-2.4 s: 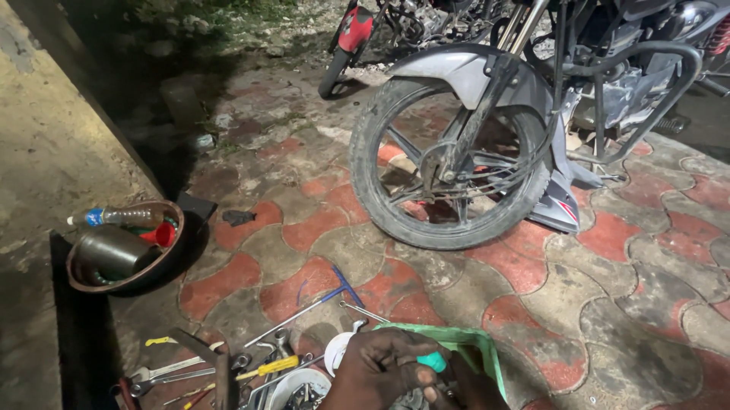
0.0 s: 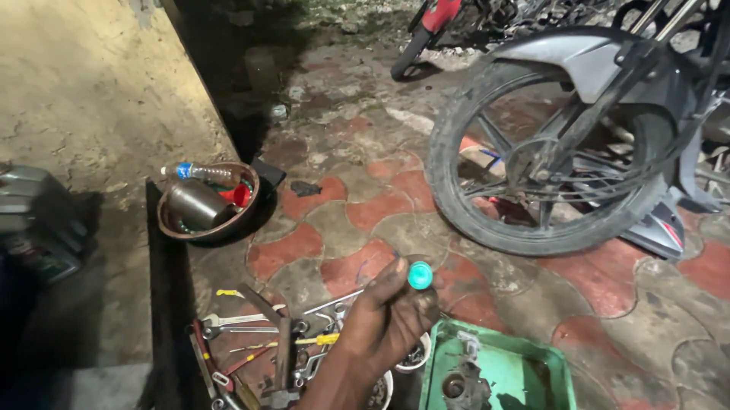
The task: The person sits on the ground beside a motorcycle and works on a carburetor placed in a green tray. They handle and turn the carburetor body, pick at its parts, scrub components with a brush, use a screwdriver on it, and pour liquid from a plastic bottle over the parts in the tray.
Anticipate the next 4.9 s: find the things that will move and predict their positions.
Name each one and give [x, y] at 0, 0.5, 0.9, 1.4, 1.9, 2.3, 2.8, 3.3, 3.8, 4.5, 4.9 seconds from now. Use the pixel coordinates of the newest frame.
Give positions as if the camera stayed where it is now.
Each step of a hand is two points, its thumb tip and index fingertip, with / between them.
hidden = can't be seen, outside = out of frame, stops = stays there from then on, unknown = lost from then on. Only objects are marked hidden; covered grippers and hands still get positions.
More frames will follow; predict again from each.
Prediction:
green bottle cap: [420, 276] [462, 302] [516, 373] [536, 399] [519, 402] [521, 393] [515, 399] [521, 397] [520, 397] [508, 401] [521, 400]
left hand: [399, 264]/[415, 267] [467, 323]/[464, 289] [512, 389]/[519, 347] outside/[548, 381] [506, 401]/[520, 386] [511, 402]/[513, 389] outside/[516, 405] outside/[519, 401] [510, 406]/[516, 392] outside/[511, 397] [473, 361]/[469, 362]

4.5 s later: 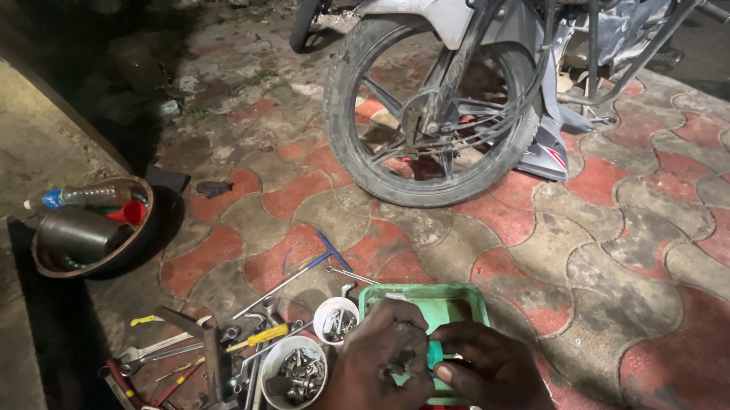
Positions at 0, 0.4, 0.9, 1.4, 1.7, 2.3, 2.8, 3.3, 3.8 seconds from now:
green bottle cap: [435, 354] [446, 350] [443, 358] [442, 352] [440, 355] [449, 367] [464, 359] [446, 354] outside
left hand: [422, 371]/[420, 357] [383, 332]/[378, 334] [393, 334]/[392, 326] [425, 362]/[422, 351] [430, 366]/[426, 356] [436, 367]/[425, 359] [381, 306]/[368, 314] [398, 323]/[393, 306] outside/[411, 409]
right hand: [446, 375]/[439, 338] [460, 371]/[447, 336] [460, 378]/[452, 342] [444, 373]/[457, 350] [439, 377]/[450, 365] [464, 388]/[457, 352] [469, 358]/[460, 326] [446, 375]/[447, 333] outside

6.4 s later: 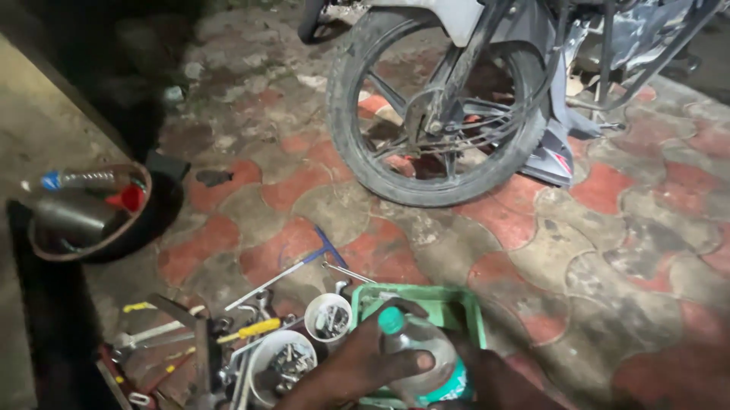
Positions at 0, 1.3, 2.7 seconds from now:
green bottle cap: [391, 320] [405, 372] [418, 373]
plastic bottle with green label and orange liquid: [425, 364] [443, 403] outside
left hand: [424, 368]/[424, 326] [378, 311]/[390, 318] [380, 320]/[379, 315]
right hand: [442, 409]/[435, 367] outside/[453, 400] outside/[452, 401]

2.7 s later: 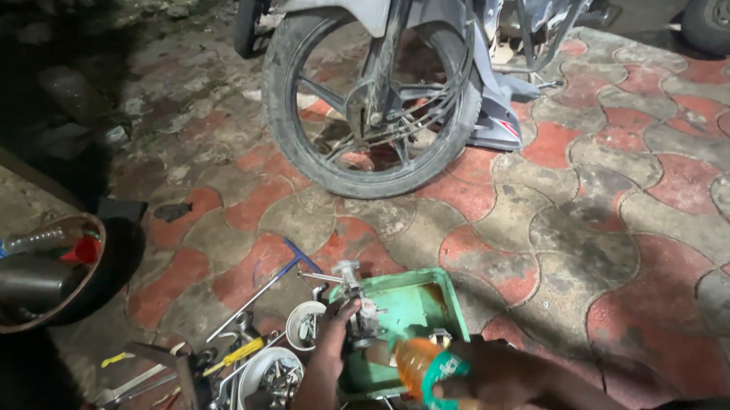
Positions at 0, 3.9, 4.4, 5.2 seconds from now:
left hand: [357, 303]/[357, 298] [342, 297]/[373, 298] [358, 292]/[373, 297] [361, 286]/[365, 292]

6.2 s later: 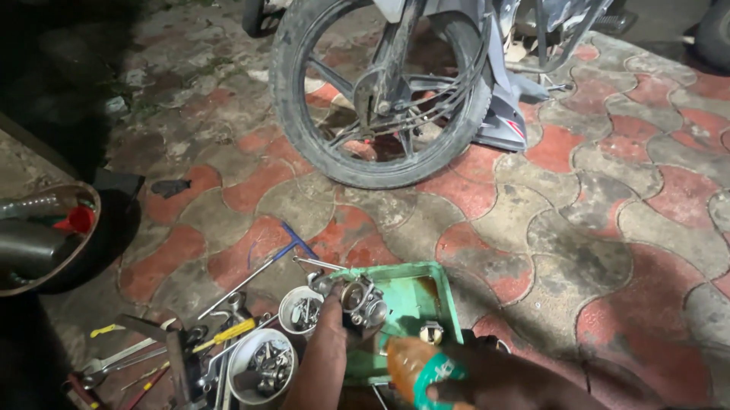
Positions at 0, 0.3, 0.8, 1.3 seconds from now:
metal carburetor body: [359, 301] [358, 296] [348, 295] [346, 310]
left hand: [339, 281]/[364, 286] [336, 275]/[357, 281] [324, 278]/[351, 279] [327, 290]/[353, 282]
right hand: [432, 397]/[429, 351] [429, 395]/[416, 352] [432, 394]/[436, 347] [445, 387]/[424, 348]

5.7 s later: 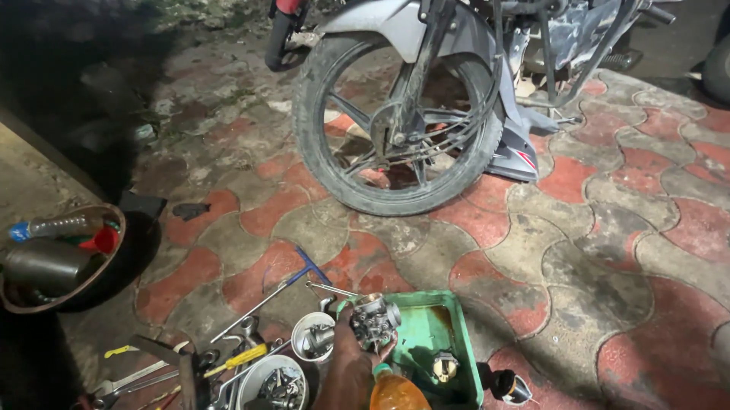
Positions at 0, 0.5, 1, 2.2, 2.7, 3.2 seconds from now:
green bottle cap: hidden [388, 372] hidden hidden [390, 367] [434, 267]
plastic bottle with green label and orange liquid: hidden [406, 400] hidden hidden outside [447, 359]
left hand: [348, 304]/[366, 306] [352, 305]/[369, 308] [355, 304]/[376, 306] [359, 292]/[357, 294] [372, 304]/[365, 301] [374, 310]/[378, 310]

